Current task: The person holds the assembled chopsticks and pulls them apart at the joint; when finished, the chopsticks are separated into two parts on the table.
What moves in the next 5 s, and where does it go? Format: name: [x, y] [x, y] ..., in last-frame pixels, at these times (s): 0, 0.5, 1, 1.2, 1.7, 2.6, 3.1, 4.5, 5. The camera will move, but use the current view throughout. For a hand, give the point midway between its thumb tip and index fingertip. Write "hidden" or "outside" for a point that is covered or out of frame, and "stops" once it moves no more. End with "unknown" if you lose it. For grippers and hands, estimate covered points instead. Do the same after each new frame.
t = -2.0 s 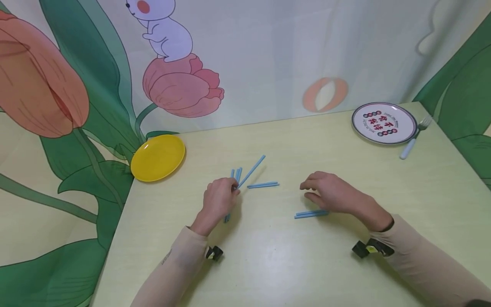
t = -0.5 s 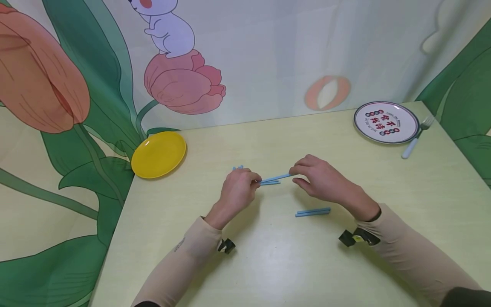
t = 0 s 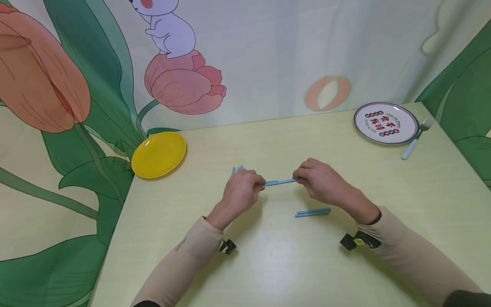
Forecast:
blue chopstick tip half: [265, 184] [259, 183] [253, 181] [254, 181] [255, 182] [255, 179] [258, 177] [264, 179] [264, 180]
blue chopstick handle half: [288, 181] [332, 165] [314, 183] [315, 184] [315, 186] [308, 198] [307, 202] [311, 207] [311, 207]
right hand: [292, 178] [324, 167] [312, 182] [312, 183] [312, 185] [305, 196] [304, 200] [307, 204] [308, 205]

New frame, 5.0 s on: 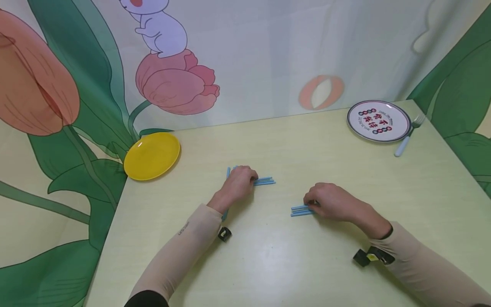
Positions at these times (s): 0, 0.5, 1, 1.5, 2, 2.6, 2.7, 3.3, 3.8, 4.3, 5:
left hand: [255, 177] [255, 178] [255, 180] [255, 180] [255, 179] [253, 179] [252, 179] [242, 184] [237, 188] [233, 193] [230, 199]

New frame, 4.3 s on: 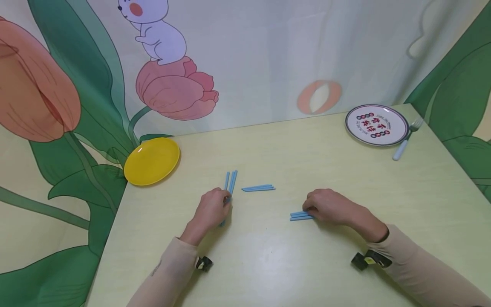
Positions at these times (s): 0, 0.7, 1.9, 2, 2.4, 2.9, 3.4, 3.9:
blue chopstick tip half: [226, 210] [226, 210] [224, 208] [223, 208] [222, 208] [223, 203] [235, 196] [254, 189]
blue chopstick handle half: [233, 183] [233, 183] [231, 184] [234, 184] [234, 184] [236, 181] [255, 180] [276, 181]
left hand: [232, 197] [229, 203] [223, 207] [223, 207] [222, 207] [221, 204] [231, 198] [243, 192]
right hand: [302, 209] [302, 209] [302, 209] [302, 209] [303, 209] [301, 205] [294, 190] [284, 182]

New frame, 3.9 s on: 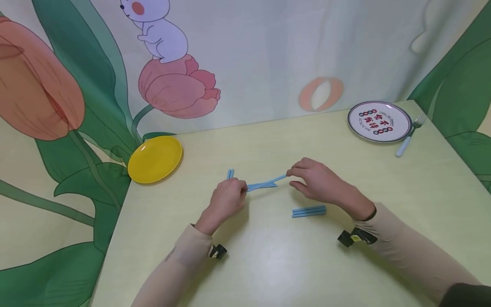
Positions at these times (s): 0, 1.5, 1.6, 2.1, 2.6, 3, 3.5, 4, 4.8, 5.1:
blue chopstick tip half: [255, 187] [237, 180] [242, 179] [246, 178] [251, 176] [255, 178] [256, 179] stops
blue chopstick handle half: [278, 178] [316, 172] [307, 177] [302, 184] [306, 188] [307, 193] [307, 198] [307, 200] stops
left hand: [245, 189] [235, 180] [237, 180] [242, 178] [244, 177] [248, 178] [250, 178] stops
right hand: [286, 179] [308, 173] [305, 175] [298, 184] [300, 188] [302, 192] [303, 196] [303, 198] stops

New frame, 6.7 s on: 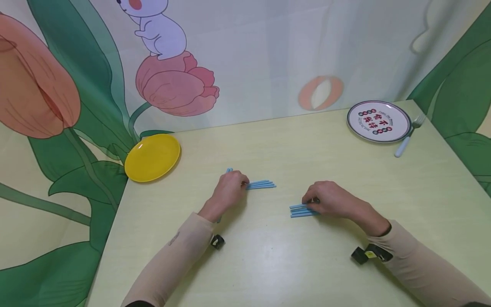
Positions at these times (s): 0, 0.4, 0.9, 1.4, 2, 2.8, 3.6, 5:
left hand: [247, 182] [240, 188] [236, 195] [228, 200] [226, 204] [224, 205] [221, 205] [227, 196]

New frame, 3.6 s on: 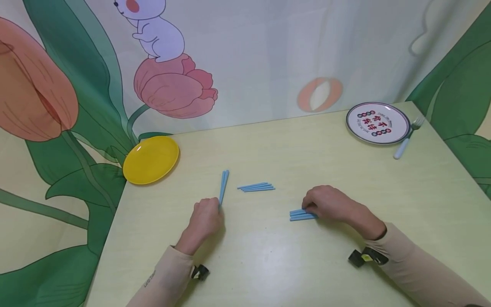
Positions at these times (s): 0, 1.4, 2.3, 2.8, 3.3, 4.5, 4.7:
blue chopstick tip half: [219, 208] [224, 201] [229, 193] [239, 190] [247, 188] [260, 197] [260, 197]
blue chopstick handle half: [226, 182] [233, 175] [245, 170] [256, 170] [267, 173] [283, 193] [283, 193]
left hand: [219, 208] [225, 199] [230, 193] [236, 192] [242, 190] [254, 194] [254, 194]
right hand: [301, 207] [301, 207] [292, 192] [291, 189] [288, 184] [280, 188] [280, 189]

